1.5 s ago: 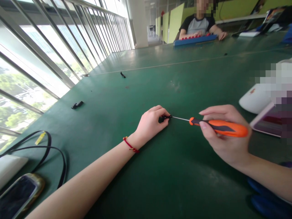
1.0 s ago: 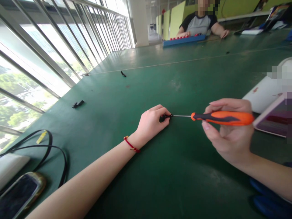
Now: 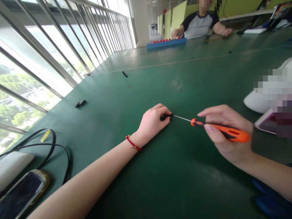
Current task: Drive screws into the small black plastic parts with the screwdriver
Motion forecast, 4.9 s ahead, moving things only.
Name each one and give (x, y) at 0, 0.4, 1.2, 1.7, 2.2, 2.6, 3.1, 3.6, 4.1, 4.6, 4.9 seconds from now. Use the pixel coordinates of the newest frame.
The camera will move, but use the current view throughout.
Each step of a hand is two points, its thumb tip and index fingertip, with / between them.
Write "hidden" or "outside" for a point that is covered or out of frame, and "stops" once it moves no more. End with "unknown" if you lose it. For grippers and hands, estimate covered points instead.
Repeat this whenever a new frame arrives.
orange and black screwdriver: (216, 129) (219, 139) (219, 136) (219, 134) (210, 131) (211, 129) (209, 128) (211, 125) (209, 134) stops
right hand: (200, 125)/(200, 117) (211, 136)/(199, 117) unknown

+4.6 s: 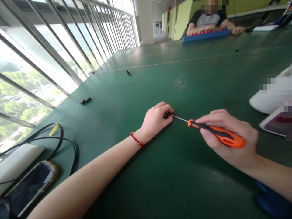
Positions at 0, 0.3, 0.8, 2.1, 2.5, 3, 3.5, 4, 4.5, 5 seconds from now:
orange and black screwdriver: (213, 131) (213, 132) (212, 129) (212, 132) (213, 132) (213, 124) (213, 131) (211, 124) (213, 132) (212, 134)
right hand: (199, 130)/(199, 125) (197, 132)/(198, 120) (200, 130)/(202, 119) (197, 132)/(197, 122) (199, 130)/(199, 123) (203, 131)/(209, 112) (199, 131)/(199, 121) (201, 129)/(204, 116) (196, 129)/(198, 119) (197, 131)/(200, 123)

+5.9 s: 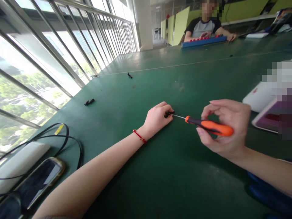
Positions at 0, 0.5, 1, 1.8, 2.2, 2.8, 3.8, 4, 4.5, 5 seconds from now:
orange and black screwdriver: (206, 125) (206, 126) (204, 121) (204, 123) (205, 120) (206, 127) (205, 119) (206, 127) (206, 127) (211, 122)
right hand: (196, 129)/(206, 107) (195, 127)/(194, 120) (197, 127)/(199, 113) (195, 128)/(199, 114) (196, 128)/(205, 106) (192, 127)/(192, 123) (196, 125)/(201, 110) (193, 128)/(193, 120) (194, 125)/(192, 124) (200, 117)/(197, 120)

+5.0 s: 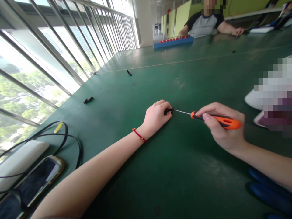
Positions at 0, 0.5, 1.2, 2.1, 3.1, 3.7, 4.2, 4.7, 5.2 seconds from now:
orange and black screwdriver: (212, 120) (211, 115) (207, 114) (209, 117) (209, 121) (209, 114) (208, 122) stops
right hand: (201, 115)/(198, 118) (198, 117)/(204, 104) (198, 119)/(202, 108) (197, 121)/(205, 102) (196, 118)/(198, 113) (198, 120)/(208, 101) (197, 120)/(202, 106) (195, 120)/(196, 114) (195, 120)/(196, 114)

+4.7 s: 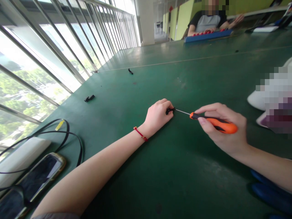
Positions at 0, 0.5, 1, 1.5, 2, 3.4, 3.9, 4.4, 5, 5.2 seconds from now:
orange and black screwdriver: (210, 122) (209, 121) (208, 118) (208, 122) (209, 119) (197, 131) (207, 113) (189, 122) stops
right hand: (197, 119)/(198, 113) (197, 119)/(198, 114) (197, 122)/(204, 103) (196, 121)/(199, 109) (198, 118)/(204, 103) (183, 136)/(196, 95) (197, 113)/(193, 111) (186, 128)/(179, 122) stops

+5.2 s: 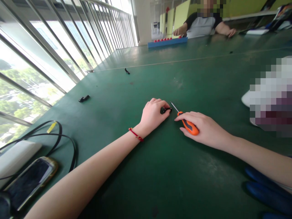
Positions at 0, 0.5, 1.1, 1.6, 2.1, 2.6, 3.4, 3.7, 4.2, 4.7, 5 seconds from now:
orange and black screwdriver: (185, 122) (186, 122) (190, 116) (189, 116) (188, 118) (191, 116) (190, 117) (189, 118) stops
small black plastic part: (165, 109) (163, 107) (166, 105) (167, 107) (167, 107) (167, 107) (113, 99) (99, 109) (96, 110) stops
thin black plastic piece: hidden hidden hidden (173, 116) (177, 119) (174, 117) (103, 103) (89, 111) hidden hidden hidden
left hand: (168, 110)/(169, 110) (166, 107)/(167, 107) (166, 105)/(168, 104) (174, 120)/(176, 112) (176, 122)/(177, 117) (170, 119)/(169, 118) (114, 104)/(112, 103) (101, 112)/(95, 112) (95, 110)/(91, 110) stops
right hand: (182, 129)/(176, 122) (183, 129)/(175, 122) (183, 123)/(180, 118) (180, 123)/(179, 116) (181, 124)/(179, 120) (182, 122)/(179, 118) (183, 123)/(179, 121) (183, 123)/(179, 122) stops

